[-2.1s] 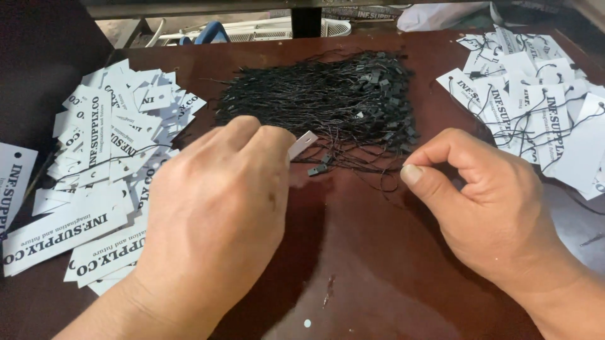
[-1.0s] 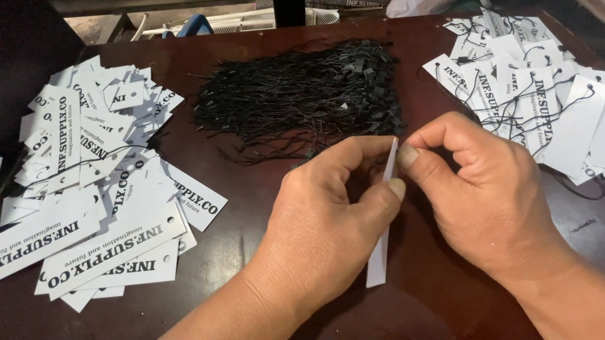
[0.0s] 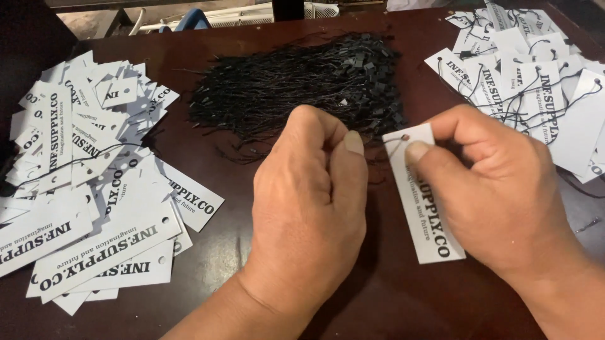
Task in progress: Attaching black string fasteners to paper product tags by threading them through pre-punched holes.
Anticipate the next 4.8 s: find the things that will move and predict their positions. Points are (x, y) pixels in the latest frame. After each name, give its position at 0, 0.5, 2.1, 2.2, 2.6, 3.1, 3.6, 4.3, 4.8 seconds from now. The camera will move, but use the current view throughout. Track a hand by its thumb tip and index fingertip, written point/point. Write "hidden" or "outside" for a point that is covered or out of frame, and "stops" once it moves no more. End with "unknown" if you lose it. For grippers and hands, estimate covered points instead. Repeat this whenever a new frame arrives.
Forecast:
white printed paper tag: (423, 194) (473, 143) hidden (544, 112) stops
black string fastener: (386, 146) (476, 92) hidden hidden (544, 91) stops
black string fastener: hidden hidden hidden hidden (323, 154) (297, 162) (306, 170) (346, 169) (350, 156)
left hand: (347, 139)/(338, 157) (327, 147)/(324, 168) (320, 135)/(319, 151) (271, 113)/(268, 116) (238, 110)/(238, 101) (241, 111)/(240, 103) (246, 112)/(246, 104) (279, 123)/(283, 128) (324, 153)/(329, 142)
right hand: (417, 149)/(415, 158) (483, 116)/(527, 77) unknown

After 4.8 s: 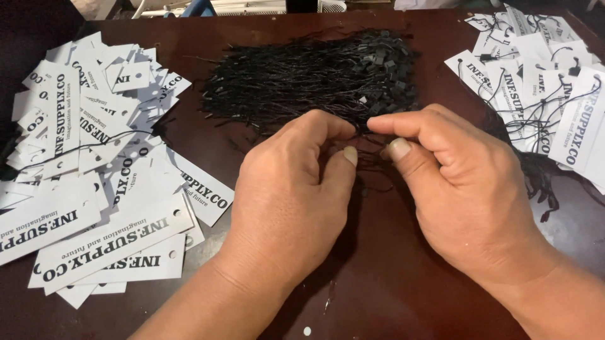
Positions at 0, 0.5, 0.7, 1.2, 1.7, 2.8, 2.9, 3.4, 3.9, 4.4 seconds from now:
white printed paper tag: (60, 121) (60, 121) (60, 121) (60, 121) (60, 121) (60, 121) (60, 121) (60, 121) (63, 109) (59, 86)
black string fastener: (371, 156) (377, 154) (388, 147) (419, 138) hidden (386, 159) (382, 162) (398, 169) (401, 163) (401, 163)
left hand: (346, 152)/(350, 140) (371, 166)/(369, 119) (389, 168)/(395, 125) (338, 129)/(342, 142) (396, 158)/(394, 166) (394, 176)/(405, 117) (396, 175)/(407, 116) (321, 127)/(319, 110) (91, 110)/(42, 120) (54, 79)/(37, 95)
right hand: (395, 147)/(375, 128) (393, 145)/(402, 138) (392, 140)/(413, 134) (497, 100)/(502, 87) (397, 179)/(384, 152) (401, 171)/(399, 160) (393, 182)/(398, 172) (413, 161)/(415, 163) stops

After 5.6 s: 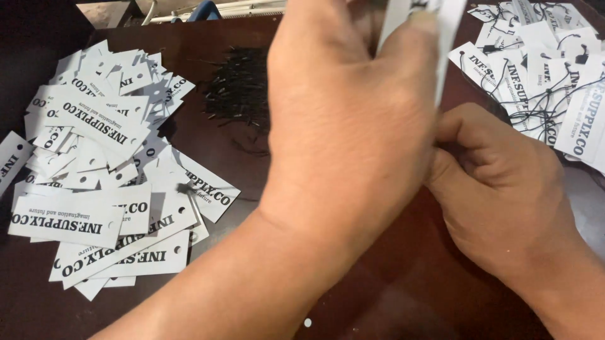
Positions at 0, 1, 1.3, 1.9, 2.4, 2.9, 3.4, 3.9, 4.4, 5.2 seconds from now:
white printed paper tag: (421, 33) (411, 153) (410, 150) (410, 147) (393, 172) (353, 111) (352, 151) (388, 159) (433, 192) (437, 201)
black string fastener: hidden (436, 121) (435, 124) (435, 130) (434, 135) (411, 148) (423, 141) (434, 135) hidden hidden
black string fastener: (216, 195) (266, 186) stops
left hand: (389, 37)/(384, 19) (398, 184)/(422, 134) (395, 182)/(431, 121) (415, 157)/(433, 129) (389, 156)/(420, 129) (357, 92)/(349, 97) (303, 39)/(379, 138) (392, 149)/(422, 128) (423, 150)/(451, 137) (407, 123)/(390, 134)
right hand: (425, 152)/(425, 165) (445, 123)/(452, 129) (445, 123)/(451, 127) (442, 130)/(444, 136) (448, 119)/(450, 128) (417, 146)/(424, 151) (423, 152)/(427, 153) (447, 116)/(454, 120) (441, 121)/(447, 132) (424, 156)/(415, 150)

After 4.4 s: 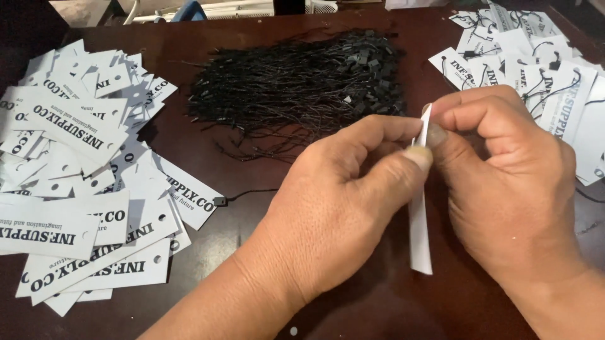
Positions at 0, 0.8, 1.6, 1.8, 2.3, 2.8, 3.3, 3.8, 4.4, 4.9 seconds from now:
white printed paper tag: (420, 194) (424, 202) (521, 150) (548, 140) (599, 132) (560, 115) (560, 115) hidden hidden hidden
black string fastener: hidden hidden (528, 116) (559, 114) (594, 103) (565, 92) hidden hidden hidden hidden
black string fastener: (253, 192) (253, 192) (253, 192) (253, 192) (253, 192) (253, 192) (313, 177) (329, 197) (344, 195) (355, 192)
left hand: (410, 152)/(436, 139) (393, 125)/(376, 136) (433, 192)/(412, 201) (437, 204)/(412, 213) (452, 197)/(434, 210) (227, 138)/(246, 126) (235, 157)/(254, 145) (237, 162)/(258, 146) (271, 182)/(248, 202) (291, 189)/(263, 202)
right hand: (427, 123)/(433, 134) (411, 157)/(402, 151) (550, 140)/(547, 121) (570, 142)/(577, 111) outside (564, 133)/(541, 113) (352, 220)/(339, 208) (375, 199)/(369, 187) (403, 180)/(413, 200) (404, 165)/(402, 170)

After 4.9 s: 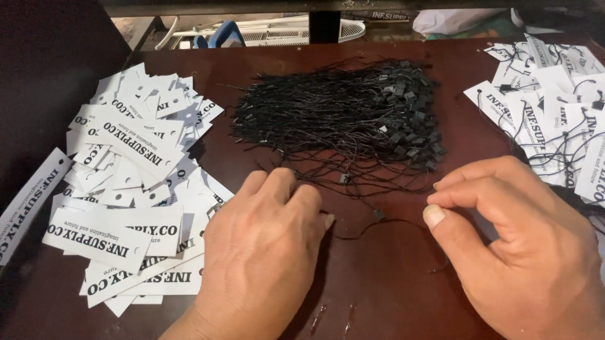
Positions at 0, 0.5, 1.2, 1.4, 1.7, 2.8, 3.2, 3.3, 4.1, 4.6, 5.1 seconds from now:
white printed paper tag: (133, 141) (133, 141) (133, 141) (133, 141) (133, 141) (133, 141) (133, 141) (133, 141) (133, 141) (133, 141) (154, 133)
black string fastener: (388, 221) (390, 254) (389, 255) (390, 253) (406, 213) (526, 175) (516, 159) (514, 159) (467, 208) (447, 211) (439, 214)
left hand: (325, 213)/(299, 224) (276, 172)/(277, 165) (346, 245)/(334, 243) (361, 237)/(332, 236) (385, 184)/(366, 195) (408, 258)/(404, 265) (400, 265)/(400, 265) (395, 265)/(397, 255) (392, 214)/(384, 213) (108, 152)/(139, 111) (128, 142)/(141, 116)
right hand: (439, 200)/(436, 204) (438, 203)/(431, 201) (440, 201)/(429, 199) (420, 222)/(409, 201) (458, 218)/(426, 236) (553, 127)/(547, 114) (540, 111)/(535, 100) (540, 113)/(536, 103) (533, 128)/(529, 121) (464, 161)/(465, 160) (449, 170)/(448, 168)

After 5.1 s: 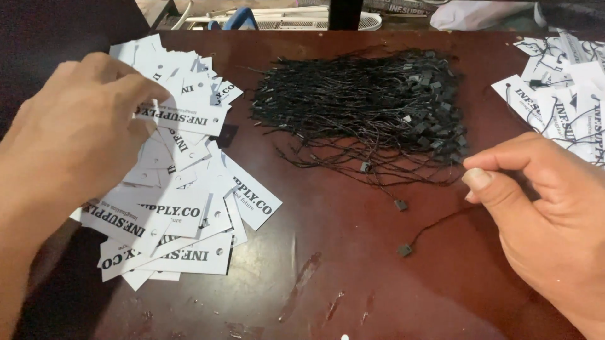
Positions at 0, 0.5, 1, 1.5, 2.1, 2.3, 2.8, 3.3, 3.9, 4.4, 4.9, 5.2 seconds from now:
white printed paper tag: (175, 115) (228, 100) (319, 114) (164, 108) (287, 130) (391, 133) (566, 142) (549, 196) (555, 209) (540, 215) (526, 221) (512, 248)
white printed paper tag: hidden (234, 118) (326, 134) (175, 126) (166, 142) stops
black string fastener: (458, 212) (459, 214) (466, 211) (469, 211) (468, 208) (484, 206) (588, 178) (575, 189) (571, 225) (559, 223) (554, 235) hidden
left hand: (148, 123)/(162, 99) (193, 110)/(213, 92) (324, 151)/(305, 112) (155, 120)/(146, 133) (259, 145)/(286, 148) (391, 136)/(390, 154) (533, 172)/(558, 156) (517, 222)/(568, 201) (547, 225)/(591, 193) (562, 161)/(584, 171) (555, 167)/(576, 166) (550, 168)/(535, 181)
right hand: (474, 167)/(472, 166) (472, 167)/(471, 166) (499, 153)/(506, 146) (493, 157)/(497, 151) (500, 152)/(504, 146) (518, 142)/(518, 136) (604, 173)/outside (589, 183)/outside (578, 188)/(595, 187) (570, 154)/(588, 159) (572, 162)/(581, 173) (549, 174)/(538, 173)

